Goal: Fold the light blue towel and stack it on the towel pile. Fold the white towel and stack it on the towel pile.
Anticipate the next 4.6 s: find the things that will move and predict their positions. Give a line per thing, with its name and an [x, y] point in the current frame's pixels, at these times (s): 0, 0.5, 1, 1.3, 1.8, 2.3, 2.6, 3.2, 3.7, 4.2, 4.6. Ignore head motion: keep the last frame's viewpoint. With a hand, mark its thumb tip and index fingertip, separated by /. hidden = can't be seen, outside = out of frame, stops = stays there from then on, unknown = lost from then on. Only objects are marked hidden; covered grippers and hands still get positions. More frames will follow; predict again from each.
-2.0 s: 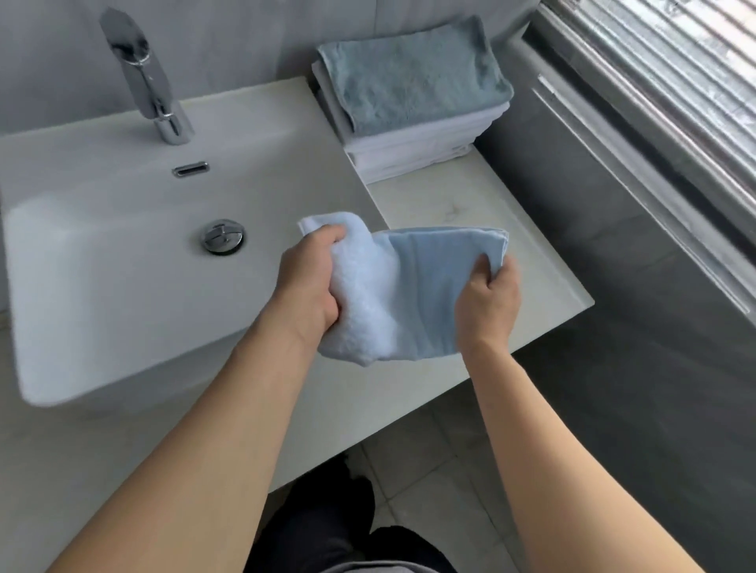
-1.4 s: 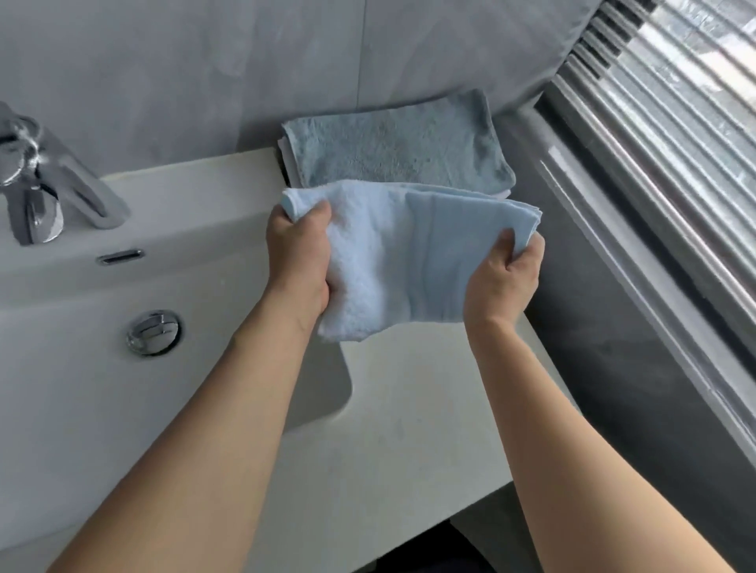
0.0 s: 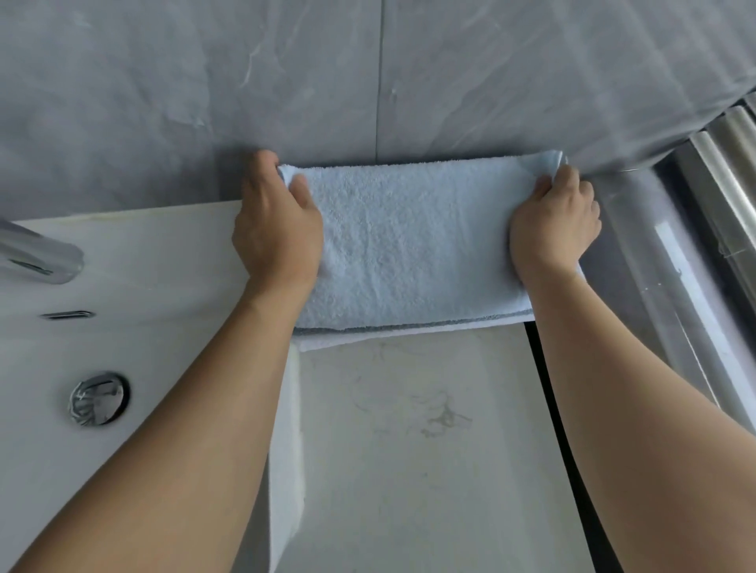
left hand: [292, 174]/[271, 165] [300, 233]/[271, 192] [206, 369]/[183, 330] [12, 455]/outside outside outside outside outside outside outside outside
right hand: [557, 187]/[558, 184] [479, 248]/[499, 199] [346, 364]/[347, 318] [167, 446]/[170, 395] outside outside outside outside outside outside outside/[107, 566]

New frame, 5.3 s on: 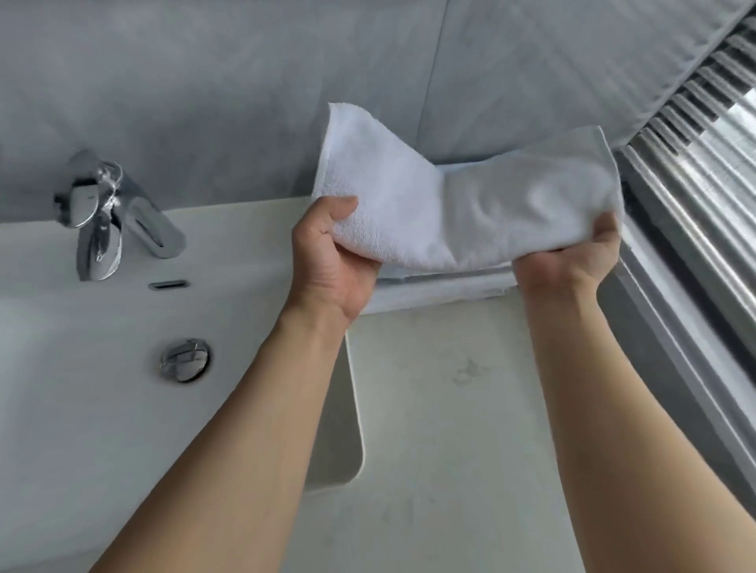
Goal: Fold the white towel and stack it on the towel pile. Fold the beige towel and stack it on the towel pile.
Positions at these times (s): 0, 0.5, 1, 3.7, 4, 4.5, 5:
beige towel: hidden hidden hidden outside outside [97, 375] [402, 342]
left hand: [362, 206]/[375, 175] [387, 220]/[371, 237] [366, 242]/[348, 235] outside outside outside [309, 327]/[316, 327]
right hand: [595, 199]/[559, 180] [543, 203]/[535, 208] [505, 241]/[544, 231] outside outside outside [430, 350]/[420, 345]

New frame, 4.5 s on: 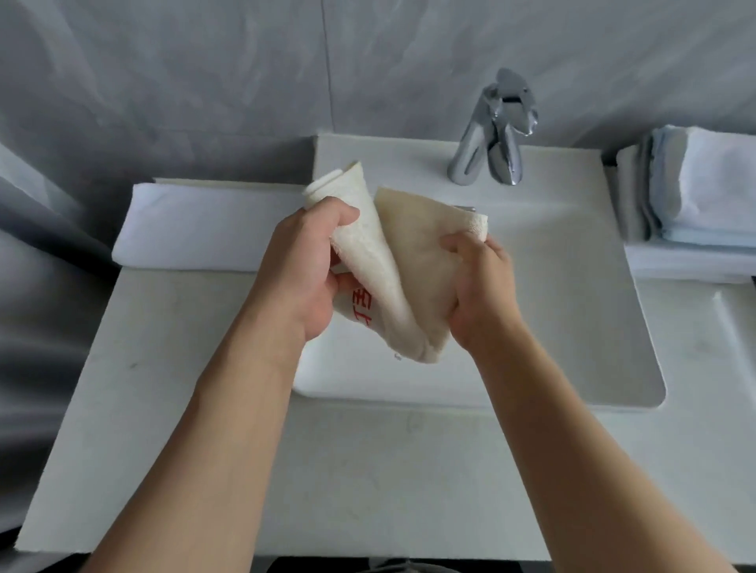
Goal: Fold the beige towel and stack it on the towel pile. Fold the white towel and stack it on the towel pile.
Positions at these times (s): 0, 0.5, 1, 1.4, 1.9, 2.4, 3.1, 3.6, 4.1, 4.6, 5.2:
beige towel: [402, 274] [654, 302] outside [703, 191] [713, 161] stops
white towel: [207, 227] [207, 227] [207, 227] [207, 227] [207, 227] [207, 227] [207, 227] [215, 205] [212, 256] [457, 327] outside
left hand: [356, 216]/[364, 216] outside outside [708, 195]/[704, 210] [670, 222]/[653, 212] [448, 258]/[442, 247] [153, 272]/[144, 272] [160, 222]/[163, 217] [150, 251]/[175, 226] [368, 300]/[391, 255] [753, 295]/outside
right hand: [441, 246]/[435, 242] outside outside outside outside [526, 269]/[524, 243] [247, 252]/[259, 265] [272, 233]/[274, 232] [255, 228]/[247, 219] [496, 307]/[487, 289] outside

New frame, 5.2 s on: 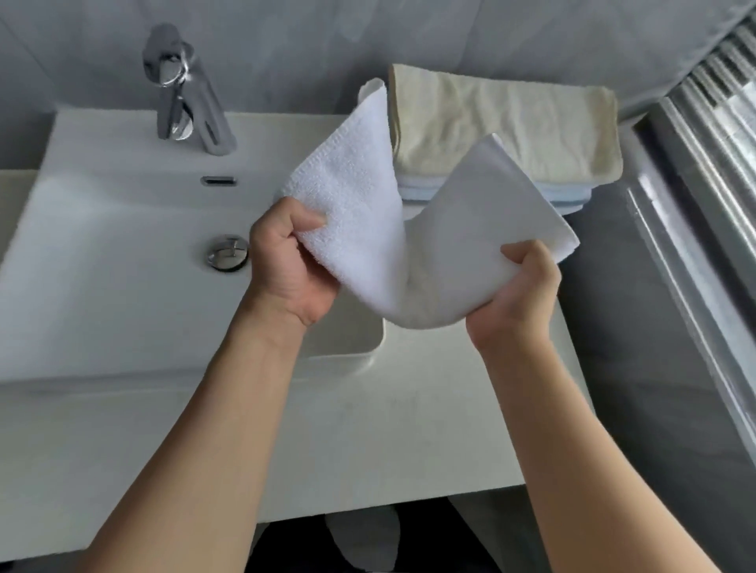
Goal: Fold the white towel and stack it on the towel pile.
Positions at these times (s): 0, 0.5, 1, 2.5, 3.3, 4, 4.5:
light blue towel: [561, 196] [561, 196] [561, 196] [561, 196] [561, 196] [486, 164] [470, 168]
white towel: [423, 182] [423, 182] [423, 182] hidden hidden [478, 164] [461, 168]
beige towel: [502, 122] [502, 122] [502, 122] [502, 122] [502, 122] [454, 192] [457, 191]
white towel: [416, 254] [579, 140] [545, 99] [507, 110] [499, 112] [512, 111] [511, 110]
left hand: [328, 223]/[359, 178] [472, 118]/[493, 76] [446, 91]/[447, 60] [398, 124]/[413, 143] [429, 107]/[423, 133] [443, 88]/[418, 128] [432, 94]/[425, 130]
right hand: [496, 257]/[492, 239] [654, 149]/[656, 116] [612, 119]/[609, 93] [583, 131]/[590, 130] [584, 119]/[595, 116] [557, 137]/[520, 210] [547, 133]/[516, 192]

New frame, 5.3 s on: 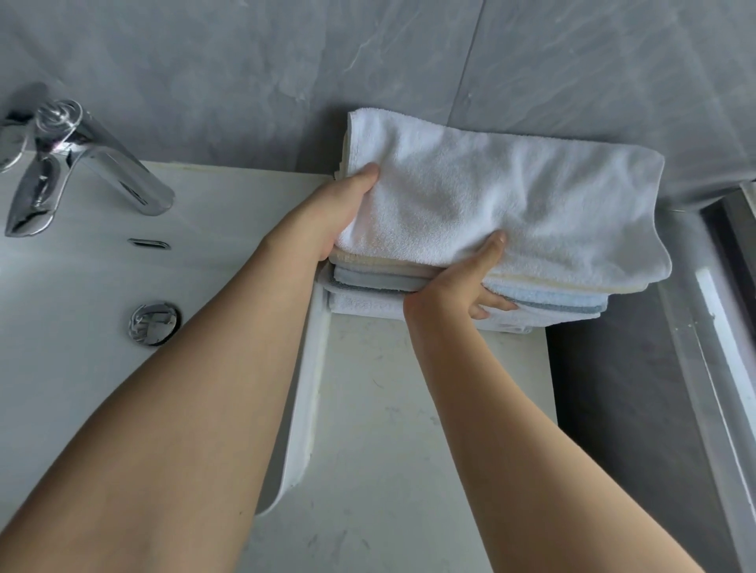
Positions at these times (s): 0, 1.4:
light blue towel: [396, 281] [461, 288]
white towel: [390, 273] [462, 278]
beige towel: [413, 269] [470, 274]
left hand: [381, 160]/[361, 182] [436, 197]/[409, 148]
right hand: [516, 229]/[511, 307] [646, 245]/[596, 284]

